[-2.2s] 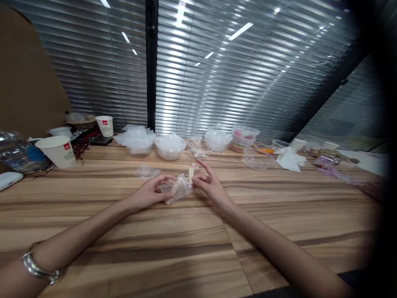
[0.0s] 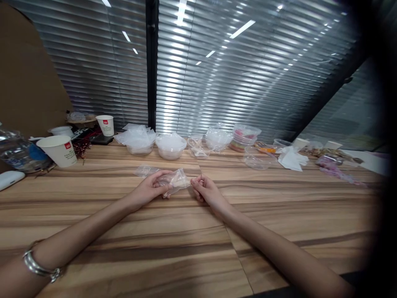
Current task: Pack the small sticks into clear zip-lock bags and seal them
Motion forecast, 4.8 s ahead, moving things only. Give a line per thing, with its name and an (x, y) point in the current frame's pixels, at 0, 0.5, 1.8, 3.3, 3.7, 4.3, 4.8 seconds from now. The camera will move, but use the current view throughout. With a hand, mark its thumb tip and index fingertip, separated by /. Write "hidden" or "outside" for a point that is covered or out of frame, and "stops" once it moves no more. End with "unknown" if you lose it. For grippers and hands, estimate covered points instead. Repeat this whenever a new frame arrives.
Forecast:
small clear zip-lock bag with cream sticks: (176, 183) (177, 186) (176, 187) (178, 189) (177, 191) (177, 192) (175, 188)
small cream stick: (180, 183) (180, 187) (178, 187) stops
left hand: (173, 186)/(176, 173) (174, 190)/(178, 177) (173, 190)/(173, 168) (172, 183)/(173, 190) (173, 181)/(175, 187) (170, 180)/(174, 182) (171, 178)/(171, 179)
right hand: (193, 180)/(196, 186) (190, 184)/(193, 199) (185, 191)/(188, 194) (183, 200)/(185, 195) (184, 200)/(179, 193) (181, 204)/(176, 192) (183, 201)/(183, 194)

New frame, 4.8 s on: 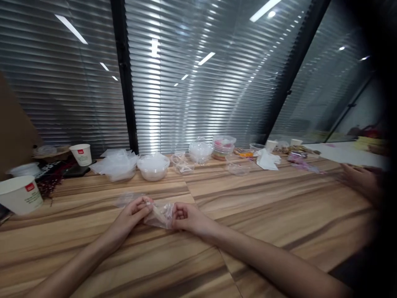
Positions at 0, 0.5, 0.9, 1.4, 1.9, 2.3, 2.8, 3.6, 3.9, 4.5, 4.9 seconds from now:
small clear zip-lock bag with cream sticks: (160, 215) (161, 218) (163, 221) (163, 233) (158, 224) (161, 218) (165, 214) (166, 211) (166, 213) (169, 241) (167, 234)
small cream stick: (159, 215) (161, 218) (163, 221) (163, 234) (159, 224) (161, 217) (164, 213) (165, 210) (166, 213) (168, 240) (167, 233)
left hand: (154, 205)/(155, 204) (153, 211)/(149, 213) (158, 220)/(158, 215) (158, 236)/(161, 224) (153, 218)/(156, 210) (154, 211)/(155, 208) (158, 213)/(160, 200) (161, 219)/(163, 199) (161, 219)/(164, 199) (164, 233)/(173, 218) (162, 223)/(162, 210)
right hand: (168, 229)/(169, 220) (169, 227)/(173, 223) (168, 228)/(172, 224) (166, 226)/(170, 234) (164, 218)/(165, 223) (170, 212)/(166, 215) (175, 215)/(169, 214) (176, 205)/(173, 212) (176, 205)/(173, 213) (171, 223)/(170, 224) (175, 215)/(175, 212)

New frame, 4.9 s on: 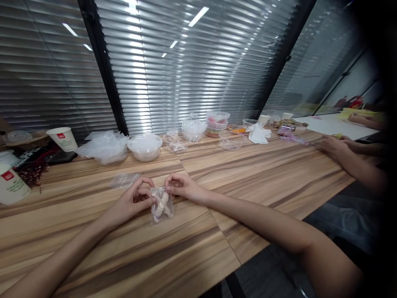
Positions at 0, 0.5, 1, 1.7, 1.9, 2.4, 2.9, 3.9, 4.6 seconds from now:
small clear zip-lock bag with cream sticks: (162, 205) (166, 214) (162, 217) (163, 216) (164, 219) (160, 224) (162, 222) (162, 213) (161, 216)
small cream stick: (162, 204) (165, 213) (163, 217) (163, 217) (164, 219) (161, 224) (163, 223) (162, 214) (161, 216)
left hand: (157, 197)/(156, 185) (160, 207)/(157, 205) (159, 205)/(160, 202) (157, 207)/(153, 207) (157, 210)/(154, 210) (158, 209)/(154, 212) (158, 214)/(156, 208) (158, 202)/(159, 204) (157, 203)/(154, 208)
right hand: (168, 188)/(169, 186) (166, 196)/(168, 196) (168, 203)/(169, 204) (168, 192)/(166, 198) (166, 200)/(166, 202) (164, 201)/(165, 207) (166, 207)/(168, 208) (164, 198)/(166, 200) (165, 201)/(165, 201)

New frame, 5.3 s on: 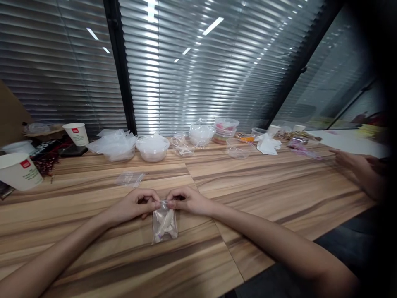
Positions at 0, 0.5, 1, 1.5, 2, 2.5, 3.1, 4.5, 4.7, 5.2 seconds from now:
small clear zip-lock bag with cream sticks: (164, 223) (164, 212) (163, 204) (165, 210) (160, 207) (161, 211) (163, 213) (160, 197) (162, 195) (164, 196)
small cream stick: (165, 223) (164, 213) (164, 206) (166, 212) (160, 208) (161, 212) (163, 215) (160, 199) (162, 197) (166, 196)
left hand: (161, 205)/(160, 209) (160, 201)/(160, 202) (158, 194)/(162, 183) (160, 198)/(163, 188) (156, 191)/(159, 186) (160, 198)/(156, 204) (160, 202)/(155, 207) (154, 188)/(155, 182) (154, 188)/(155, 181) (158, 196)/(154, 192)
right hand: (168, 205)/(167, 208) (170, 199)/(168, 200) (173, 192)/(172, 182) (170, 197)/(171, 188) (171, 191)/(170, 197) (170, 194)/(171, 200) (168, 199)/(170, 206) (167, 199)/(164, 198) (169, 193)/(164, 194) (173, 186)/(168, 185)

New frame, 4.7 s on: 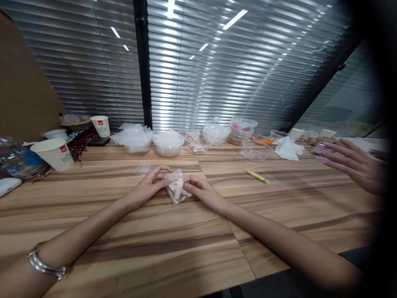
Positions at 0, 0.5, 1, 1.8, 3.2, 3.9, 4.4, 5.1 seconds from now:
small clear zip-lock bag with cream sticks: (177, 187) (180, 189) (181, 187) (182, 190) (178, 204) (179, 210) (178, 212) (178, 207)
small cream stick: (177, 189) (181, 189) (182, 188) (182, 191) (179, 206) (179, 212) (178, 213) (179, 209)
left hand: (171, 180)/(172, 173) (175, 187)/(170, 184) (174, 190)/(175, 181) (175, 199)/(169, 194) (177, 191)/(174, 197) (177, 197)/(175, 203) (177, 196)/(178, 200) (177, 191)/(178, 196)
right hand: (185, 186)/(180, 187) (188, 180)/(183, 179) (189, 180)/(185, 179) (189, 180)/(184, 181) (185, 190)/(186, 193) (182, 196)/(182, 200) (182, 197)/(183, 202) (183, 192)/(184, 199)

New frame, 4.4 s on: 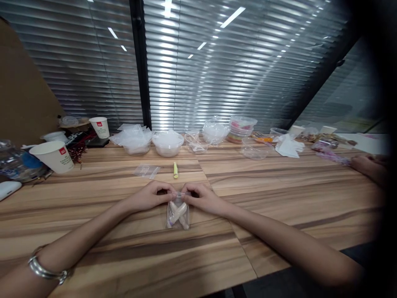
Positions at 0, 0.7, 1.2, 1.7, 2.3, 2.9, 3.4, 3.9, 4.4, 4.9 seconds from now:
small clear zip-lock bag with cream sticks: (178, 212) (179, 208) (178, 203) (176, 205) (177, 214) (174, 221) (178, 217) (182, 201) (201, 145) (201, 145)
small cream stick: (179, 214) (179, 209) (178, 205) (177, 206) (178, 215) (174, 222) (178, 219) (182, 202) hidden hidden
left hand: (177, 196)/(178, 200) (177, 192)/(178, 197) (174, 188)/(169, 196) (174, 189)/(166, 197) (177, 198)/(171, 205) (175, 204)/(176, 205) (175, 190)/(177, 192) (169, 182)/(176, 179) (176, 197)/(186, 189) (176, 197)/(186, 189)
right hand: (182, 197)/(184, 202) (183, 193)/(184, 199) (185, 188)/(185, 196) (185, 189)/(186, 196) (183, 199)/(185, 203) (181, 204)/(184, 210) (181, 202)/(180, 205) (186, 186)/(186, 191) (222, 151)/(221, 145) (213, 156)/(210, 143)

